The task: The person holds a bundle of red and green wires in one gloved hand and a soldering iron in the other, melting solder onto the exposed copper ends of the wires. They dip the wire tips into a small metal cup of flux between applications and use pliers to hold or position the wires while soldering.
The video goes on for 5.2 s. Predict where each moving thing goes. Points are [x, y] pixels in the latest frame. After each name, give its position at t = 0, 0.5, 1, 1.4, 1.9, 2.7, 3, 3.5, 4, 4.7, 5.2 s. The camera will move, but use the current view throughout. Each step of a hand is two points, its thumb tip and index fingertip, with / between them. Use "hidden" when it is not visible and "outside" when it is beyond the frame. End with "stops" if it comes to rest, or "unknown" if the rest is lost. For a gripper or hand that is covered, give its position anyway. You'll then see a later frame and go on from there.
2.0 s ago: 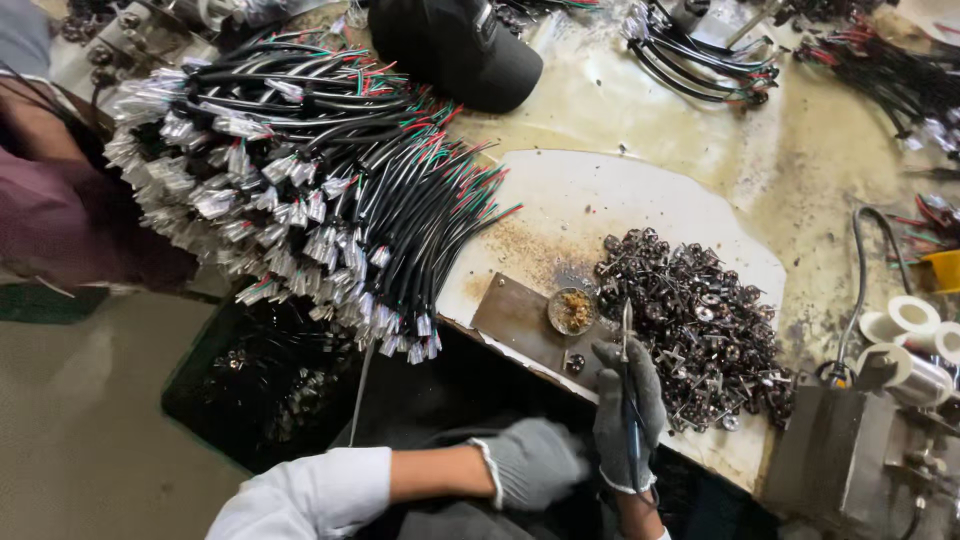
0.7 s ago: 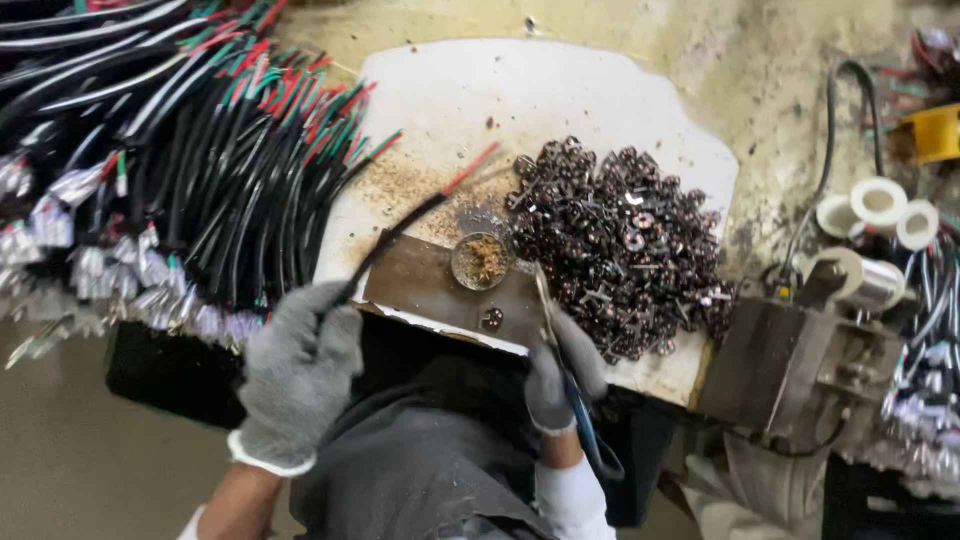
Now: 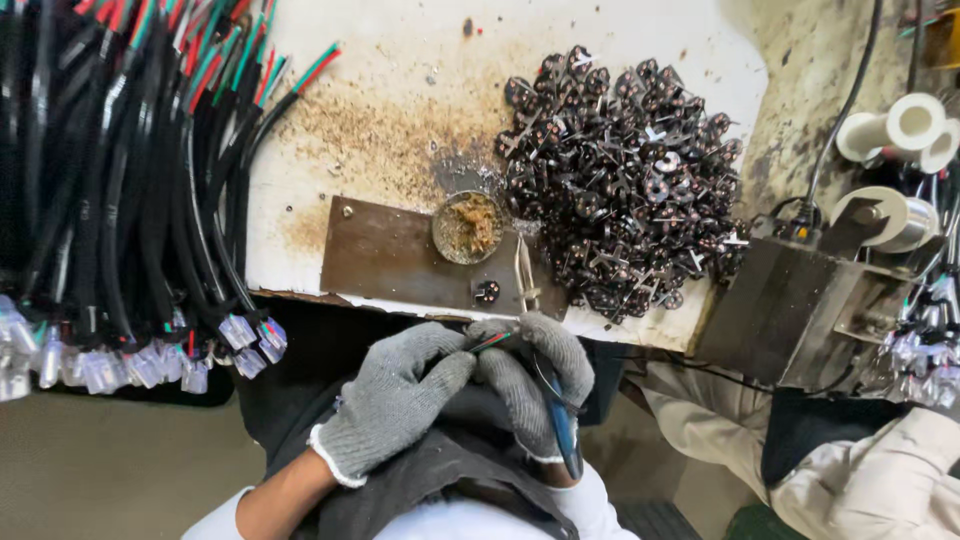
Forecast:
blue-handled soldering iron: [543, 360] [549, 340] [552, 351] [557, 346] [546, 345] [567, 367] [550, 370] [538, 376] [560, 373] [537, 375] [574, 340]
black sleeved cable with red, green and white wires: [450, 355] [461, 352] [444, 380] [456, 357] [429, 271] [424, 316] [426, 315] [429, 308] stops
left hand: [467, 365]/[469, 346] [465, 361]/[463, 358] [465, 383]/[463, 367] [466, 359]/[457, 339] [459, 260]/[451, 258] [450, 307]/[442, 290] stops
right hand: [506, 359]/[550, 321] [495, 362]/[529, 313] [490, 365]/[528, 308] [493, 354]/[537, 299] [511, 311]/[531, 295] [526, 356]/[527, 332] [497, 375]/[506, 341] [503, 369]/[512, 335] [527, 361]/[528, 335] [502, 365]/[510, 338] [531, 337]/[530, 327]

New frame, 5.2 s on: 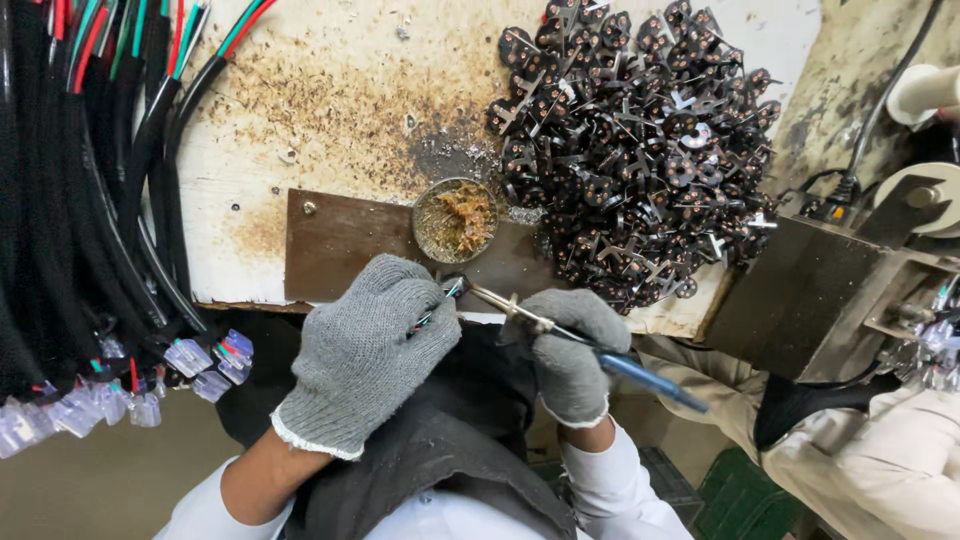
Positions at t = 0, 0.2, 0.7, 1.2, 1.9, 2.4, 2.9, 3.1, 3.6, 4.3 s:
blue-handled soldering iron: [582, 342] [666, 395] [621, 390] [485, 344] [554, 374] [566, 366] [623, 356] [581, 343] [519, 347] [572, 359]
black sleeved cable with red, green and white wires: [422, 320] [427, 321] [419, 311] [424, 322] [422, 331] [424, 328] [424, 325] [428, 322] [423, 334] [449, 348]
small round black contact disc: [453, 283] [453, 283] [453, 283] [453, 283] [453, 283] [453, 283] [453, 283] [453, 283] [453, 283] [467, 321]
left hand: [447, 312]/[434, 300] [447, 316]/[431, 308] [453, 297]/[439, 297] [444, 320]/[431, 310] [448, 327]/[433, 315] [448, 324]/[431, 314] [447, 318]/[430, 312] [447, 321]/[430, 315] [448, 328]/[429, 318] [452, 375]/[450, 351]
right hand: [534, 339]/[533, 325] [593, 338]/[633, 331] [550, 338]/[572, 316] [492, 353]/[502, 304] [507, 380]/[502, 349] [533, 348]/[538, 323] [573, 304]/[579, 277] [556, 345]/[564, 303] [505, 341]/[525, 298] [500, 355]/[505, 338]

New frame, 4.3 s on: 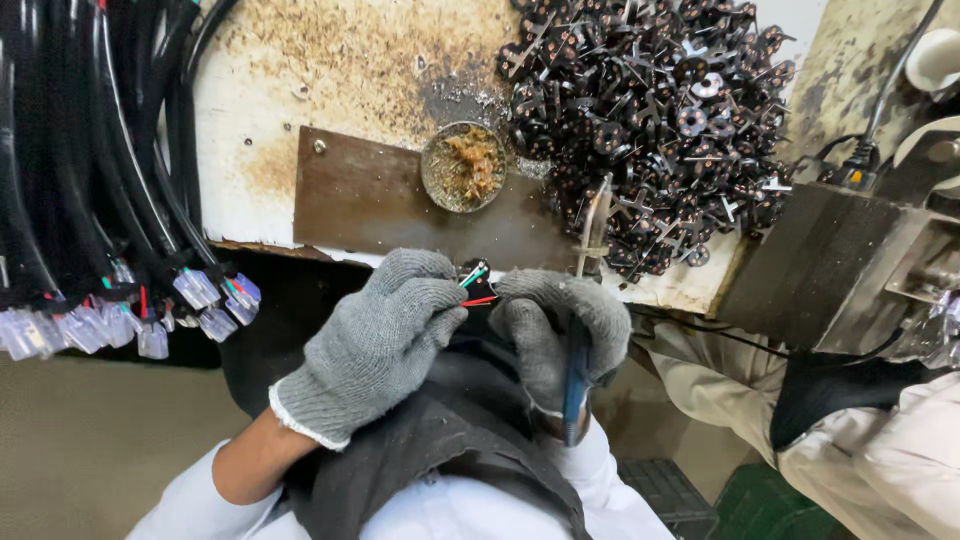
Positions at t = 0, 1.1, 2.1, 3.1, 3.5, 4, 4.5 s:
blue-handled soldering iron: [581, 315] [545, 291] [511, 282] [512, 281] [520, 290] [541, 341] [542, 334]
black sleeved cable with red, green and white wires: [454, 297] [435, 263] [415, 247] [425, 262] [429, 258] [434, 250] [438, 256]
small round black contact disc: [474, 273] [475, 248] [468, 254] [451, 245] stops
left hand: [457, 319]/[455, 292] [472, 241]/[452, 239] [445, 226]/[430, 226] [447, 262]/[432, 250] [452, 263]/[431, 250] stops
right hand: [507, 311]/[512, 293] [472, 272]/[508, 249] [445, 274]/[494, 253] [466, 264]/[478, 249] [494, 278]/[505, 255] [496, 329]/[501, 316] [499, 331]/[507, 294]

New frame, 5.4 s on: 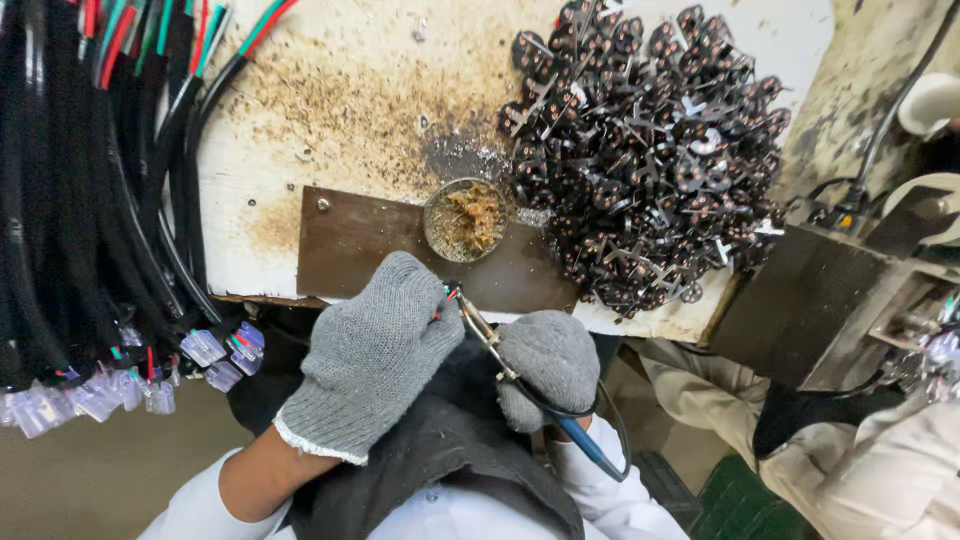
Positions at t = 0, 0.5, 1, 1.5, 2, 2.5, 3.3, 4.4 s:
blue-handled soldering iron: [533, 393] [547, 388] [562, 369] [583, 357] [625, 354] [564, 317] [495, 379] [526, 324]
black sleeved cable with red, green and white wires: [439, 310] [440, 308] [442, 306] [443, 306] [443, 304] [396, 295] [354, 302] [424, 298]
small round black contact disc: [451, 288] [453, 289] [453, 288] [454, 294] [452, 291] [404, 280] [377, 274] [434, 289]
left hand: [456, 314]/[433, 305] [455, 317]/[437, 303] [453, 316]/[436, 301] [454, 316]/[438, 302] [452, 307]/[437, 299] [407, 297]/[389, 300] [383, 293]/[356, 291] [433, 311]/[413, 301]
right hand: [494, 380]/[504, 348] [504, 376]/[510, 349] [514, 365]/[515, 340] [530, 345]/[534, 330] [599, 319]/[620, 295] [540, 270]/[561, 259] [461, 338]/[464, 321] [492, 290]/[522, 278]

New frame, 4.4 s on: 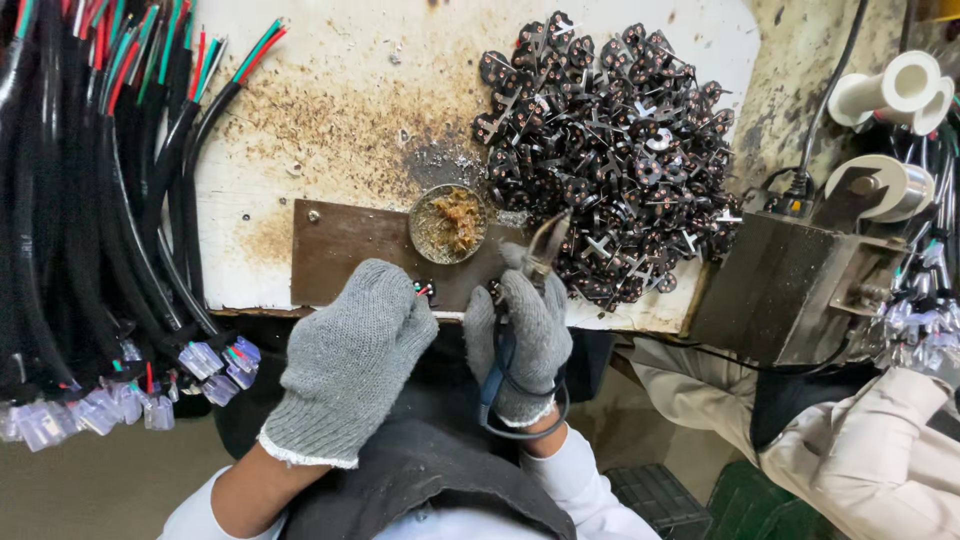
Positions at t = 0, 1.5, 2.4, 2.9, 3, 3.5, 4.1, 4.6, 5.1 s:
blue-handled soldering iron: [514, 315] [503, 304] [560, 324] [569, 336] [586, 358] [560, 348] [540, 339] [541, 348] [548, 348]
black sleeved cable with red, green and white wires: [415, 299] [513, 433] hidden hidden hidden hidden hidden hidden hidden
black sleeved cable with red, green and white wires: hidden hidden hidden [92, 179] [331, 314] [420, 366] [454, 358] stops
small round black contact disc: [497, 291] hidden [472, 269] stops
left hand: [425, 311]/[405, 302] [487, 365]/[484, 326] [117, 205]/[112, 213] [131, 286]/[112, 229] [306, 361]/[320, 302] [440, 380]/[439, 364] [454, 362]/[456, 356] [461, 363]/[451, 345] [464, 364]/[458, 344]
right hand: [480, 287]/[506, 270] [490, 304]/[494, 291] [544, 330]/[545, 291] [550, 315]/[567, 283] [557, 332]/[562, 297] [537, 355]/[572, 322] [478, 361]/[527, 295] [475, 360]/[525, 303] [487, 351]/[530, 296]

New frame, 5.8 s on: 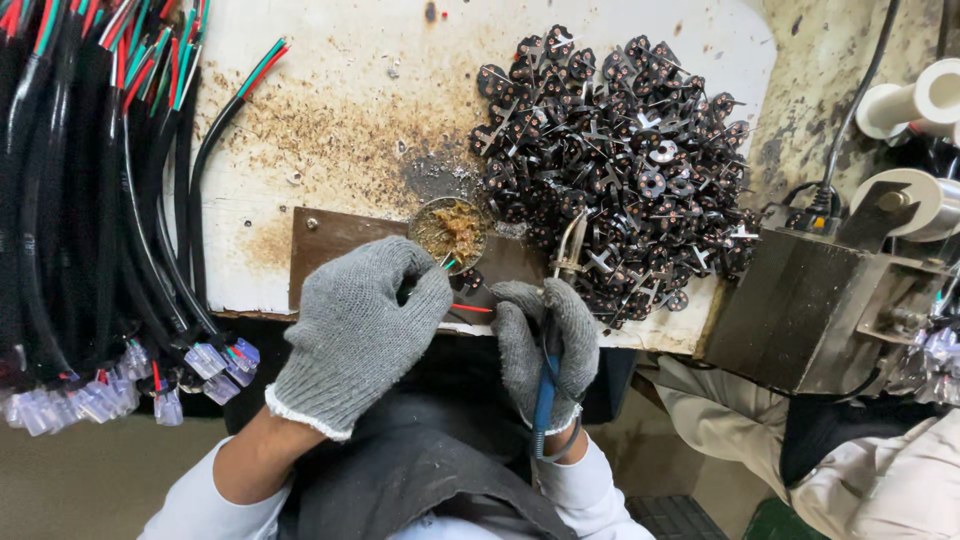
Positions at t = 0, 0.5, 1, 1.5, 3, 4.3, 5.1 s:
blue-handled soldering iron: [550, 333] [507, 329] [484, 337] [483, 337] [566, 364] [563, 373] [554, 370]
black sleeved cable with red, green and white wires: [408, 289] [385, 311] [391, 320] [383, 325] [400, 332] [407, 331] [407, 327]
small round black contact disc: [468, 280] [468, 284] [443, 292] [439, 295] [431, 287] stops
left hand: [437, 275]/[425, 279] [415, 299]/[405, 296] [431, 309]/[412, 296] [417, 323]/[394, 307] [429, 325]/[413, 314] [436, 330]/[418, 311] [436, 321]/[418, 303]
right hand: [508, 316]/[554, 289] [479, 301]/[486, 275] [446, 316]/[459, 294] [448, 315]/[461, 298] [524, 353]/[525, 328] [524, 367]/[527, 337] [510, 362]/[514, 338]

